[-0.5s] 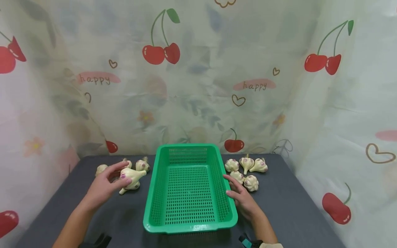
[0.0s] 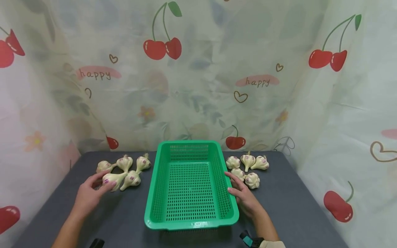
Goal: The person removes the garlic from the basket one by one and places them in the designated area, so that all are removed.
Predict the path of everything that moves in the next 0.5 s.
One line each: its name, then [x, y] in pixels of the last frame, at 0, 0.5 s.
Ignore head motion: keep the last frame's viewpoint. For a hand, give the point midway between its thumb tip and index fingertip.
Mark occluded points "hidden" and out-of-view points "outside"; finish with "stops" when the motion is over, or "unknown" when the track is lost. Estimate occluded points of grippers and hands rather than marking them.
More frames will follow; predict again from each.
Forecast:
white garlic bulb with purple markings: [112, 181] [104, 184]

